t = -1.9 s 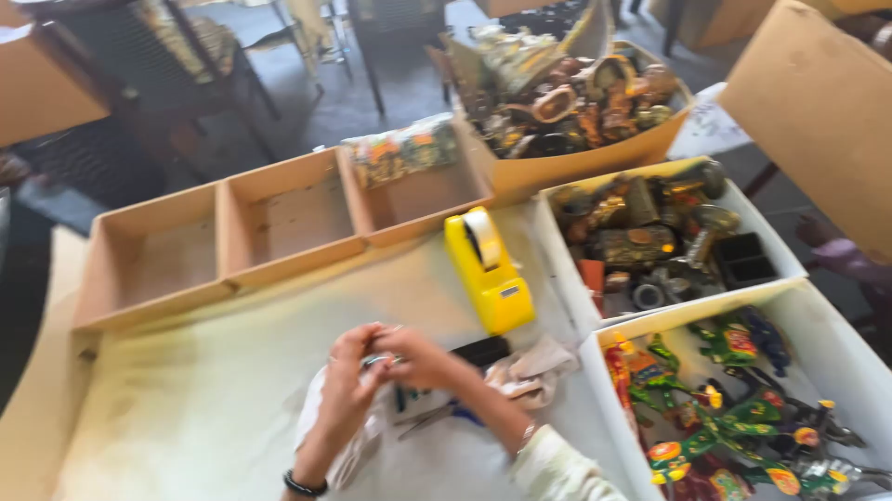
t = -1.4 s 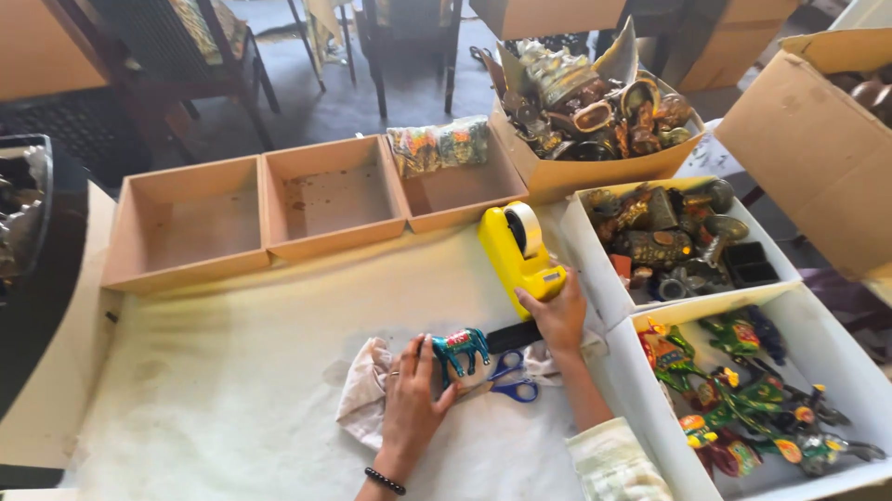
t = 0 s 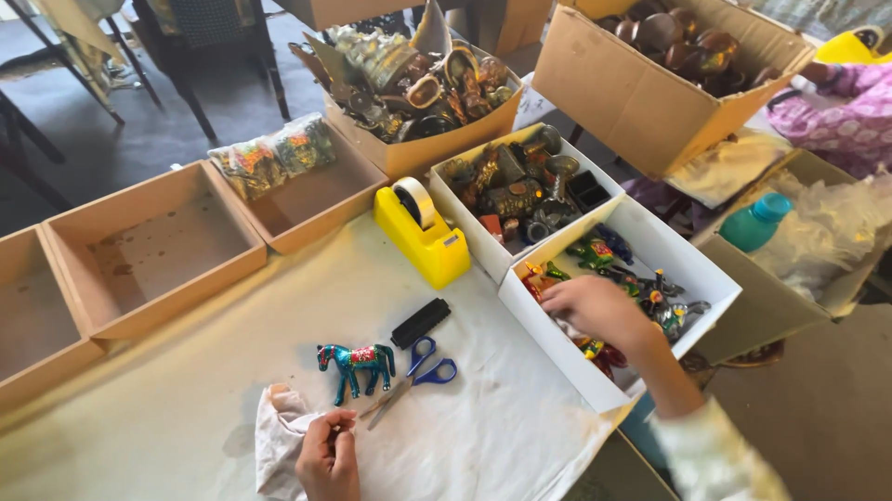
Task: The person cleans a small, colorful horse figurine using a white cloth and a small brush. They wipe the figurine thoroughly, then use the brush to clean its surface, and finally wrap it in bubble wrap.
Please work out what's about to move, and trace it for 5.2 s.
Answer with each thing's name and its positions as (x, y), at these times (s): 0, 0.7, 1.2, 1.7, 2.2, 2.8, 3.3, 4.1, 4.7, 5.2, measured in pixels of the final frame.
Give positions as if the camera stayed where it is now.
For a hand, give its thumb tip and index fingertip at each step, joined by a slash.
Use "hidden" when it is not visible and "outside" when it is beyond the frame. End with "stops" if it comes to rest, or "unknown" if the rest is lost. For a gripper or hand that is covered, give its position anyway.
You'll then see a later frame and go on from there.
teal painted horse figurine: (358, 365) (358, 365) (358, 365) (358, 365) (358, 365) (358, 365) (358, 365) (327, 402) (290, 432) (320, 415)
white wiping cloth: (283, 438) (267, 442) (273, 437) (289, 438) (297, 448) (292, 464) (360, 493) (361, 387) (297, 397) (320, 380)
beige stained rag: (564, 317) (529, 273) (555, 291) stops
small black brush: (420, 323) (420, 323) (440, 294) (431, 305) stops
blue-handled scissors: (410, 381) (410, 381) (410, 381) (392, 418) (489, 396) (534, 330) (569, 279) stops
left hand: (342, 430)/(348, 415) (334, 434)/(340, 418) (305, 428)/(283, 405) (290, 429)/(270, 407) (256, 443)/(253, 417) (264, 473)/(244, 449) (351, 488)/(351, 475) (322, 449)/(306, 414) (311, 448)/(273, 420) (318, 443)/(280, 405)
right hand: (557, 318)/(544, 309) (537, 271)/(528, 256) (449, 314)/(446, 276) (413, 419)/(406, 394) (491, 398)/(490, 361) (525, 342)/(522, 342) (359, 497)/(319, 453) (366, 401)/(350, 397) (313, 433)/(285, 413) (341, 393)/(320, 383)

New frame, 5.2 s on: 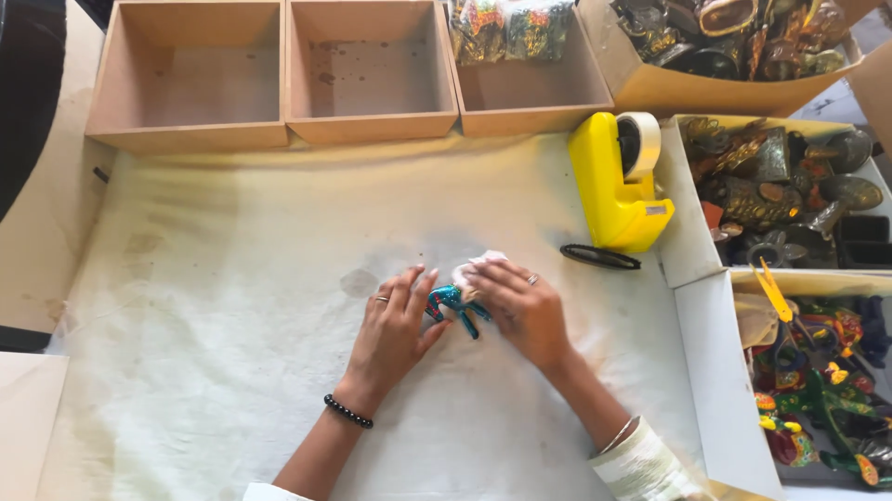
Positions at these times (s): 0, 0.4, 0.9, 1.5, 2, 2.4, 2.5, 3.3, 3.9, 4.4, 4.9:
teal painted horse figurine: (452, 301) (447, 304) (449, 287) (438, 316) (462, 329) (457, 306) (457, 307) (462, 287) (444, 299) (448, 304) (438, 311)
white wiping cloth: (479, 271) (471, 265) (485, 249) (471, 296) (469, 315) (473, 307) (474, 310) (498, 286) (485, 300) (498, 278) (464, 304)
left hand: (445, 324)/(431, 272) (436, 323)/(430, 284) (460, 336)/(427, 270) (435, 325)/(443, 291) (441, 327)/(447, 307) (435, 318)/(439, 303) (438, 319)/(440, 303) (474, 350)/(467, 329) (468, 344)/(426, 276) (459, 345)/(412, 258) (459, 355)/(418, 279)
right hand: (486, 293)/(473, 273) (478, 295)/(462, 267) (500, 287)/(483, 247) (449, 334)/(452, 269) (461, 328)/(446, 288) (466, 329)/(453, 273) (466, 331)/(456, 269) (458, 302)/(456, 265) (456, 307)/(459, 315) (454, 307)/(481, 253) (439, 367)/(424, 306)

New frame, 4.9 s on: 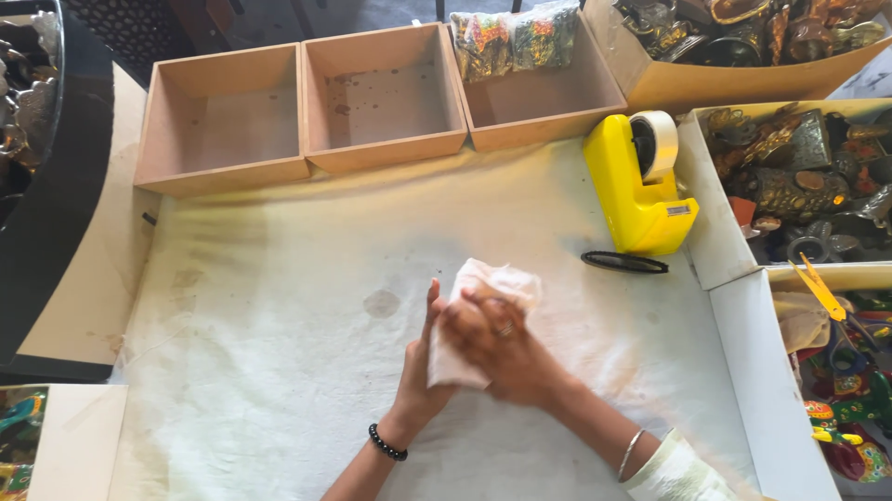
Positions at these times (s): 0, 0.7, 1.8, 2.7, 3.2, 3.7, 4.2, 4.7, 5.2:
teal painted horse figurine: (455, 326) (443, 335) hidden (487, 369) (471, 330) (478, 368) (453, 310) (463, 301) (466, 309)
white wiping cloth: (481, 317) (493, 309) (487, 308) (526, 321) (500, 291) (467, 319) (488, 319) (518, 317) (519, 350)
left hand: (481, 368)/(432, 296) (480, 352)/(434, 278) (465, 360)/(461, 337) (462, 372)/(486, 345) (488, 353)/(465, 289) (492, 373)/(488, 335) (477, 348)/(456, 305) (471, 352)/(456, 296) (480, 345)/(451, 293)
right hand: (462, 382)/(441, 323) (480, 362)/(455, 302) (472, 362)/(440, 314) (503, 343)/(512, 312) (513, 309)/(505, 266) (473, 354)/(469, 315) (477, 373)/(457, 316) (471, 363)/(445, 336) (513, 341)/(498, 332)

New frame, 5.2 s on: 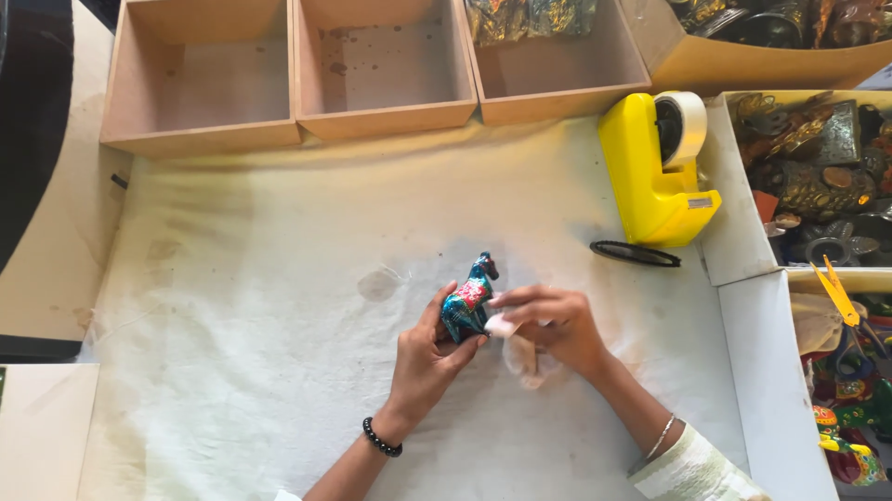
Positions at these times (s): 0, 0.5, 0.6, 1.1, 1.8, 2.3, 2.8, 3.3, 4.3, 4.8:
teal painted horse figurine: (468, 301) (475, 299) (474, 300) (472, 295) (475, 298) (479, 294) (417, 280) (431, 311) (493, 299) (484, 311)
white wiping cloth: (521, 348) (484, 326) (483, 327) (495, 339) (486, 355) (493, 359) (495, 326) (490, 345) (476, 332) (523, 294)
left hand: (481, 339)/(453, 282) (480, 354)/(460, 282) (480, 352)/(459, 283) (476, 345)/(458, 284) (465, 342)/(457, 288) (454, 336)/(460, 286) (425, 324)/(405, 264) (435, 347)/(435, 279) (457, 348)/(473, 297) (463, 338)/(467, 296)
right hand: (515, 337)/(501, 327) (477, 350)/(462, 323) (479, 356)/(456, 324) (503, 357)/(487, 343) (484, 341)/(480, 326) (480, 332)/(485, 316) (534, 324)/(539, 316) (513, 348)/(512, 335) (491, 354)/(485, 348) (535, 312)/(522, 305)

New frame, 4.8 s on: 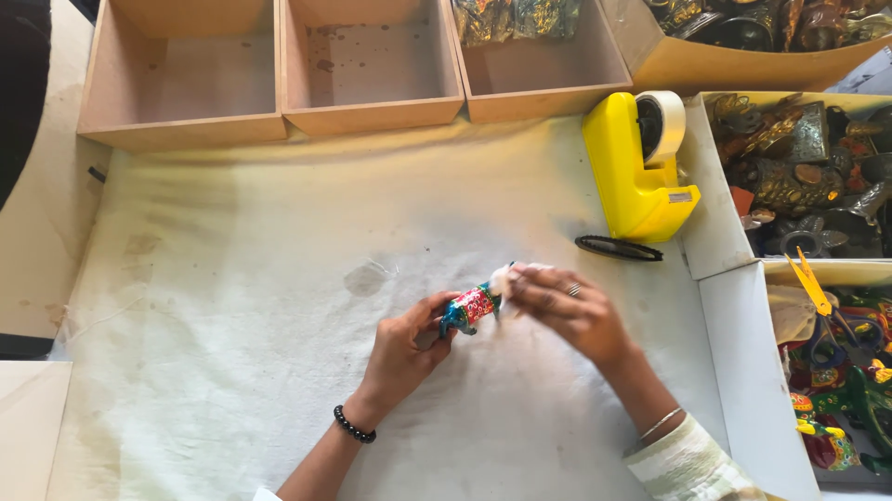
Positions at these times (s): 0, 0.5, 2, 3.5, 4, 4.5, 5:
teal painted horse figurine: (472, 306) (477, 314) (472, 308) (488, 325) (500, 341) (495, 315) (489, 322)
white wiping cloth: (510, 288) (509, 293) (499, 294) (511, 355) (531, 341) (510, 355) (512, 346)
left hand: (451, 333)/(455, 291) (453, 336)/(462, 297) (430, 318)/(449, 304) (487, 360)/(481, 330) (476, 358)/(484, 337) (475, 354)/(500, 346) (489, 356)/(468, 298)
right hand: (522, 306)/(509, 299) (523, 297)/(512, 279) (515, 307)/(504, 294) (510, 350)/(510, 340) (532, 325)/(527, 313) (510, 349)/(499, 332) (507, 348)/(510, 329)

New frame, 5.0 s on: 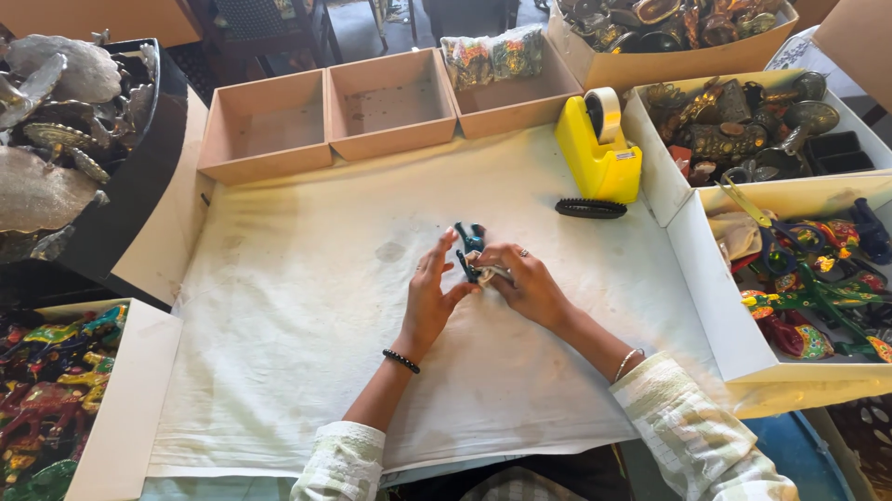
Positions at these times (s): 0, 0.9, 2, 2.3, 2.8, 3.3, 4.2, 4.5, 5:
teal painted horse figurine: (470, 253) (486, 267) (492, 270) (490, 268) (475, 259) (473, 263) (474, 264) (479, 258) (482, 257)
white wiping cloth: (491, 273) (496, 259) (514, 235) (509, 242) (483, 259) (494, 255) (514, 264) (474, 272) (471, 278)
left hand: (475, 283)/(449, 230) (481, 290)/(476, 245) (468, 291)/(482, 248) (468, 287)/(480, 245) (465, 282)/(457, 244) (460, 277)/(454, 242) (457, 278)/(455, 244) stops
right hand: (489, 279)/(485, 255) (495, 263)/(492, 239) (523, 239)/(522, 225) (520, 242)/(514, 228) (488, 281)/(480, 274) (495, 268)/(488, 256) (504, 257)/(503, 249) (475, 289)/(471, 282) (478, 297)/(467, 288)

